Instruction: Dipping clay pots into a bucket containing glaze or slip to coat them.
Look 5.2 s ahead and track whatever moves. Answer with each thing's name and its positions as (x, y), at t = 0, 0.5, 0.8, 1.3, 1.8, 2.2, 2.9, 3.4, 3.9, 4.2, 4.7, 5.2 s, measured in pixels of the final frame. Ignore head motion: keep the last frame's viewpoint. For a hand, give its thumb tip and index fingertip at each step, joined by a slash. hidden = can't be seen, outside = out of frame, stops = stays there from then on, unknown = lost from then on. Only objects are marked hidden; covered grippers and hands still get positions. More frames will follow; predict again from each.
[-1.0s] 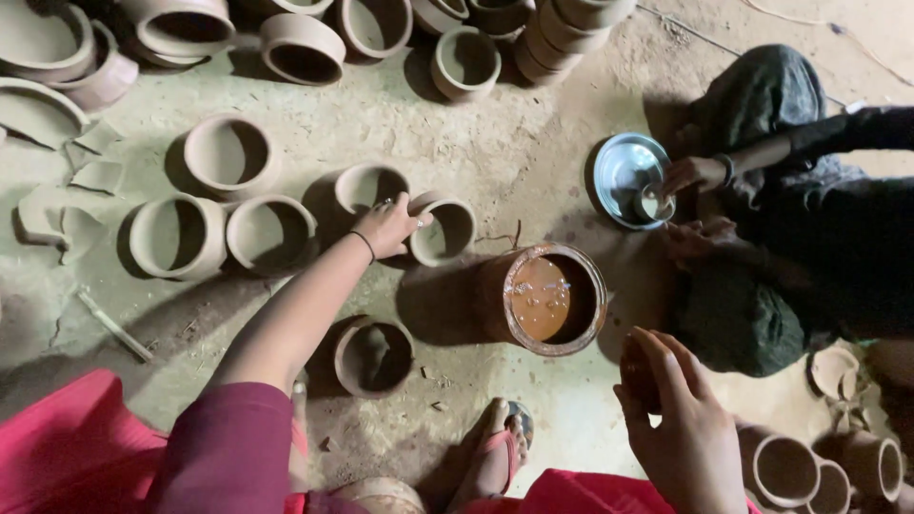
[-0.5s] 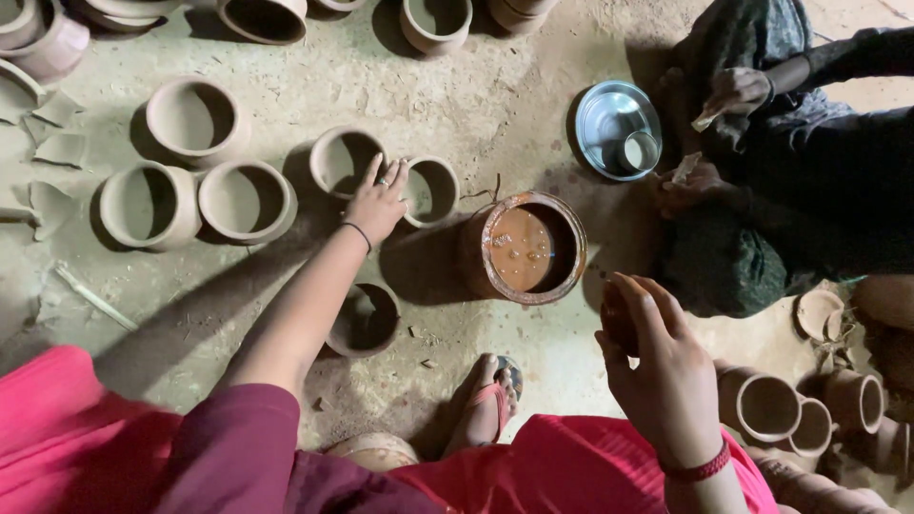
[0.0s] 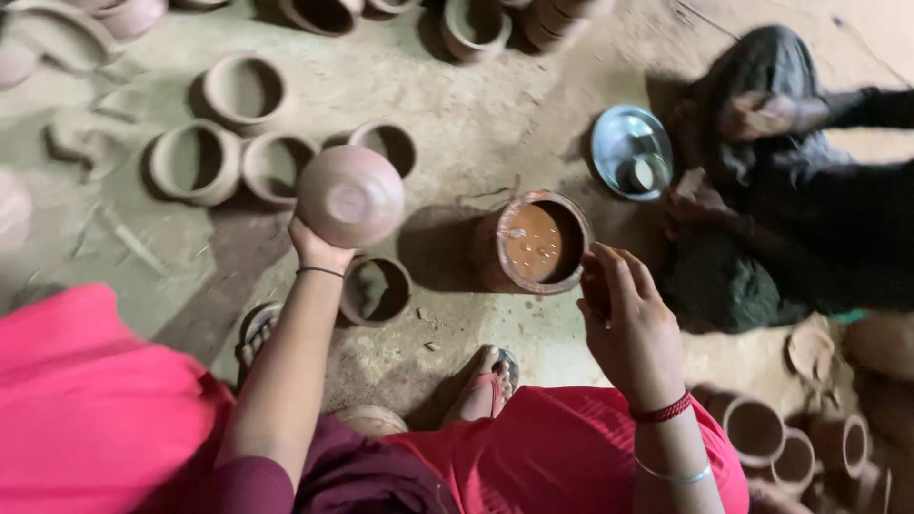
small round clay pot: (350, 196) (353, 229) (375, 251) (395, 267) (411, 273) (401, 278) (430, 265) (427, 270) (431, 280) (404, 288) (412, 267) (406, 249)
slip-soaked orange-brown rag: (594, 288) (494, 257) (433, 253) (407, 294) (469, 254) (444, 263) (488, 263) (485, 266) (491, 265) (424, 286) (400, 324) (424, 298)
left hand: (304, 196)/(327, 173) (283, 231)/(317, 209) (285, 247)/(335, 223) (293, 254)/(352, 233) (325, 257)/(390, 251) (328, 256)/(376, 253) (383, 255)/(392, 262) (386, 259)/(387, 282) (406, 276)/(391, 298) (367, 245)/(410, 267) (314, 219)/(417, 238) (302, 238)/(403, 218)
right hand: (583, 298)/(598, 245) (493, 276)/(484, 232) (439, 285)/(427, 250) (427, 299)/(406, 279) (464, 274)/(458, 241) (451, 284)/(430, 254) (475, 274)/(474, 240) (475, 278)/(472, 246) (479, 278)/(478, 244) (454, 293)/(436, 261) (416, 330)/(388, 307) (442, 295)/(434, 273)

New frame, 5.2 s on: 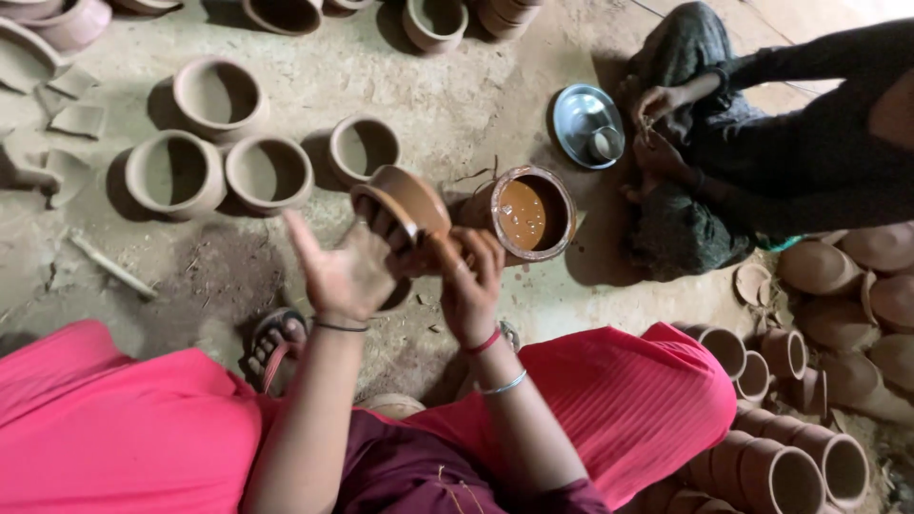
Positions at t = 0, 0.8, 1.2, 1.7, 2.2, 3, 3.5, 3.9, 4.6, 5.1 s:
small round clay pot: (403, 210) (409, 209) (414, 211) (409, 205) (390, 228) (376, 257) stops
slip-soaked orange-brown rag: (426, 257) (455, 222) (450, 195) (449, 198) (430, 243) (374, 272) (346, 287) (377, 271) (369, 280) (451, 289)
left hand: (289, 214)/(391, 182) (359, 232)/(408, 207) (433, 268)/(441, 206) (375, 224)/(407, 187) (338, 211)/(372, 205) (467, 237)/(447, 212) (529, 293)/(512, 238) (536, 298)/(525, 242) (552, 301)/(539, 246) (548, 303)/(532, 249)
right hand: (441, 253)/(434, 229) (461, 236)/(452, 211) (445, 210)/(437, 187) (448, 217)/(440, 187) (430, 250)/(427, 227) (471, 251)/(457, 214) (360, 295)/(337, 284) (393, 288)/(358, 276) (384, 293)/(375, 262) (451, 296)/(437, 287)

